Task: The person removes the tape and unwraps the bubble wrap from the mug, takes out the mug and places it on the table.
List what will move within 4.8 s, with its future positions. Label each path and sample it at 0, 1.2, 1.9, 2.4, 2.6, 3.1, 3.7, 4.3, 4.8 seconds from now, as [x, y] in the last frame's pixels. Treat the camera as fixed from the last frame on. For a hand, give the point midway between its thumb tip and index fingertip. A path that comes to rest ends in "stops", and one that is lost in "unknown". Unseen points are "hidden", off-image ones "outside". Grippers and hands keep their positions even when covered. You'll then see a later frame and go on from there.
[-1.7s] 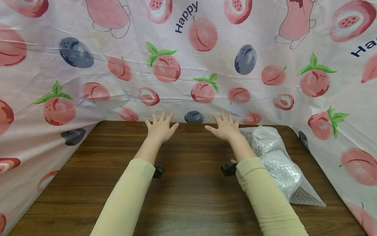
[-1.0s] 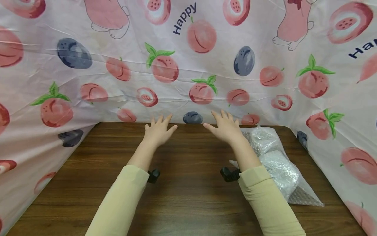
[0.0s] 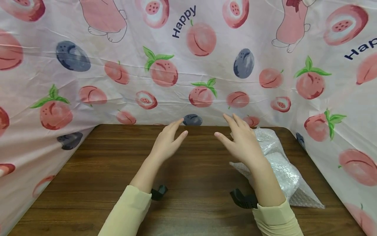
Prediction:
left hand: [179, 125] [208, 141] [226, 151] [241, 161] [246, 165] [253, 173] [259, 179] stops
right hand: [212, 124] [255, 143] [267, 150] [281, 156] [284, 160] [285, 166] [282, 168] [279, 167] [279, 172]

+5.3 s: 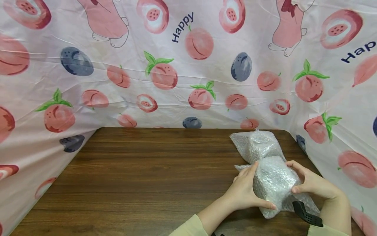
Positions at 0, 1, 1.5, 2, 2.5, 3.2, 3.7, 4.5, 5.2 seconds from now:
bubble wrap sheet: [275, 183] [272, 179] [267, 176] [262, 175] [253, 174] [236, 170] [226, 167] [213, 164] [207, 163]
left hand: [259, 181] [256, 176] [251, 173] [245, 170] [235, 169] [219, 165] [209, 163] [196, 159] [191, 158]
right hand: [277, 176] [275, 174] [272, 172] [266, 169] [257, 167] [239, 162] [228, 159] [214, 154] [208, 153]

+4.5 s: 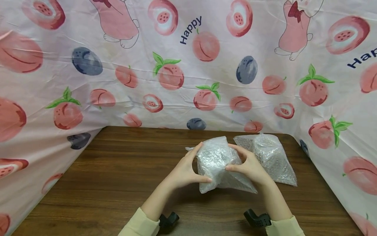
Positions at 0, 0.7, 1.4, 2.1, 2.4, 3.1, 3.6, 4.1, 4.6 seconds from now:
bubble wrap sheet: [218, 164] [212, 163] stops
right hand: [219, 155] [213, 153] [211, 154] [213, 154] [213, 154] [215, 154] [215, 153] [216, 156] [214, 161]

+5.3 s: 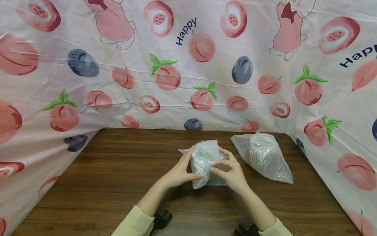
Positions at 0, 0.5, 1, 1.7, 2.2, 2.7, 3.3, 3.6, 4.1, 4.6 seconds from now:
right hand: [204, 167] [202, 170] [201, 168] [204, 163] [204, 160] [206, 159] [210, 158] [212, 158] [216, 155] [223, 149]

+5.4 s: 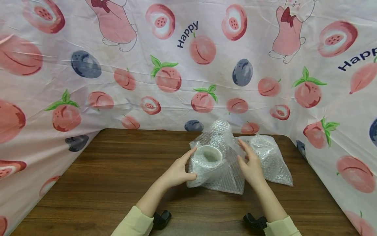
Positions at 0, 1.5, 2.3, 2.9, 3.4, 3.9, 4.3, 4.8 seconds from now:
bubble wrap sheet: [217, 165] [217, 171] [217, 173] [217, 174] [217, 175] stops
left hand: [189, 160] [180, 156] [179, 154] [176, 151] [175, 152] [176, 152] [177, 154] [182, 153]
right hand: [230, 148] [229, 163] [221, 179] [219, 184] [218, 186] stops

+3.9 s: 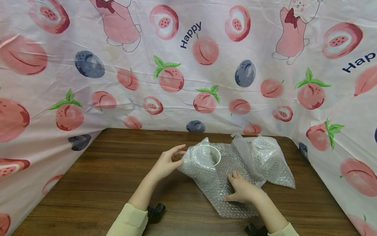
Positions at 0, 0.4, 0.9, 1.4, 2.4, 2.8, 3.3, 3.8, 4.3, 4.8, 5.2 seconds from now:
bubble wrap sheet: [219, 177] [219, 177] [219, 178] [218, 178] [217, 180] [213, 183] [210, 185] [208, 185] [206, 185] stops
left hand: [178, 152] [179, 154] [184, 153] [181, 154] [169, 164] [162, 170] [157, 176] [160, 174] [155, 177] [150, 181] [150, 185]

